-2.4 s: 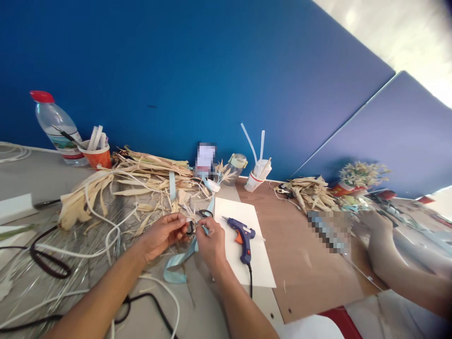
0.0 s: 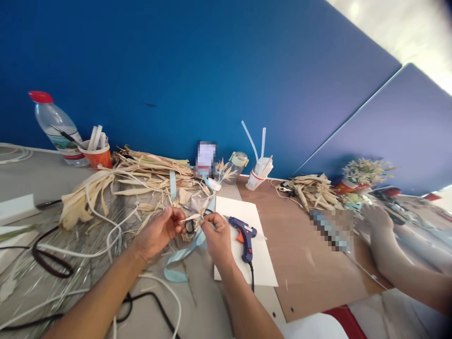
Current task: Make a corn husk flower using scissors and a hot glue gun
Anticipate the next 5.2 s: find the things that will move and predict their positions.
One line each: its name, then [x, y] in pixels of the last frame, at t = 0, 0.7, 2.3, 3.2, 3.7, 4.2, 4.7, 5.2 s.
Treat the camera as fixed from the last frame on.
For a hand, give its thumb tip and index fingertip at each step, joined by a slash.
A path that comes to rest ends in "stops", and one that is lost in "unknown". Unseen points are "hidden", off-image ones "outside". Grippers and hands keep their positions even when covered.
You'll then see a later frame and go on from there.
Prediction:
corn husk flower: [194, 218] [197, 214] [178, 219] [174, 206] [177, 206] [173, 208] [176, 206] [177, 207]
left hand: [173, 208]/[181, 220] [183, 233]/[178, 235] [177, 225]/[180, 227] [174, 221]/[178, 222] [177, 219]/[180, 224] [176, 217]/[178, 223] [180, 218]/[181, 222] [180, 218]/[181, 223]
right hand: [203, 221]/[204, 224] [204, 220]/[204, 224] [192, 209]/[187, 210] [178, 223]/[180, 223] [176, 226]/[181, 231] [179, 228]/[185, 235] [184, 231]/[186, 237] [185, 231]/[185, 237]

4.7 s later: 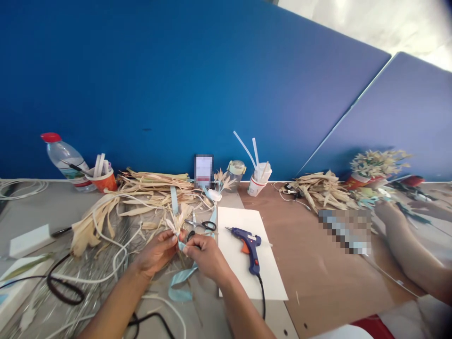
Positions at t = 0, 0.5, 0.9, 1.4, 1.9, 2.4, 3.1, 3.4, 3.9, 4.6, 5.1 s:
corn husk flower: [176, 225] [177, 225] [179, 224] [177, 226] [180, 228] [182, 225] [185, 223] [180, 227] [182, 229] [182, 227] [183, 224]
right hand: [186, 249]/[187, 255] [187, 249]/[187, 255] [187, 249]/[185, 257] [184, 244]/[182, 248] [187, 242]/[188, 247] [185, 244]/[181, 247] [184, 244]/[184, 250] [180, 245]/[186, 248] [185, 247]/[180, 251] [185, 245]/[181, 252] [185, 245]/[185, 253]

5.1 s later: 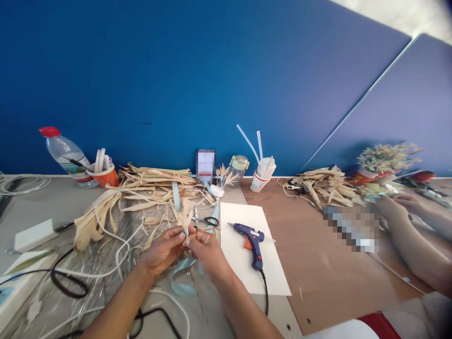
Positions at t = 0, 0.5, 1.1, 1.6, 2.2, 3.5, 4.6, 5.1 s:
corn husk flower: [185, 219] [185, 221] [185, 222] [183, 220] [178, 221] [176, 223] [182, 218] [179, 217]
light blue ribbon: [184, 265] [181, 268] [184, 265] [182, 267] [183, 274] [182, 272] [185, 268] [183, 275]

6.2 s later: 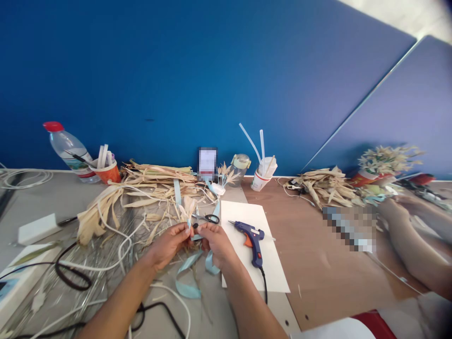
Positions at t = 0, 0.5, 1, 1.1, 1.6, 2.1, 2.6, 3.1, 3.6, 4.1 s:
corn husk flower: [189, 215] [199, 217] [201, 217] [201, 217] [201, 220] [202, 218] [199, 218] [196, 215] [192, 214] [192, 212]
light blue ribbon: [189, 263] [191, 258] [190, 259] [190, 259] [190, 258] [191, 258] [192, 257] stops
left hand: [193, 229]/[191, 235] [198, 236]/[192, 245] [199, 237]/[194, 246] [198, 237]/[194, 246] [198, 233]/[196, 241] [199, 235]/[198, 241] [198, 236]/[200, 233] [197, 230]/[197, 227] [192, 226]/[192, 222] [188, 226]/[191, 219]
right hand: [196, 227]/[198, 234] [198, 227]/[198, 234] [198, 228]/[196, 230] [198, 228]/[196, 228] [197, 225]/[201, 227] [200, 224]/[201, 230] [200, 223]/[197, 226] [200, 222]/[199, 220] [209, 222]/[210, 215] [257, 244]/[261, 247]

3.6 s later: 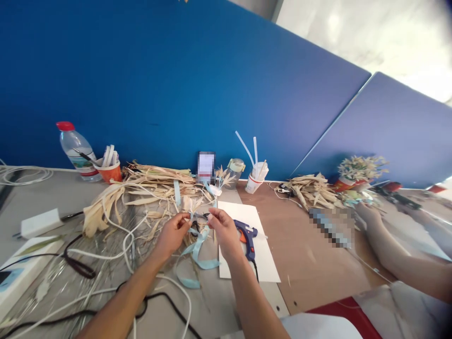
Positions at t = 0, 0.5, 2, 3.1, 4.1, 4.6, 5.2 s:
blue hot glue gun: [246, 234] [246, 234] [224, 226] [209, 235] stops
right hand: [210, 215]/[210, 210] [251, 239]/[255, 242] [218, 236]/[214, 233] [204, 245]/[208, 245] [203, 245]/[206, 245] [204, 244]/[208, 246] [204, 246]/[209, 248]

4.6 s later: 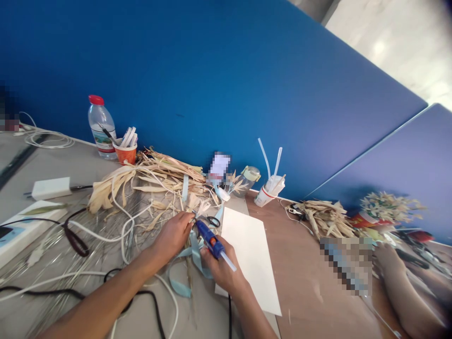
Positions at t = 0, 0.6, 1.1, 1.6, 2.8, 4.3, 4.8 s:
blue hot glue gun: [212, 241] [209, 241] [208, 243] [214, 241] [227, 234] hidden [259, 237]
left hand: [190, 222]/[196, 222] [190, 223]/[197, 222] [191, 223]/[197, 222] [192, 221]/[196, 217] [200, 220]/[200, 216] stops
right hand: [204, 249]/[207, 252] [204, 251]/[209, 254] [203, 252]/[209, 255] [206, 248]/[207, 248] [217, 240]/[213, 242] unknown

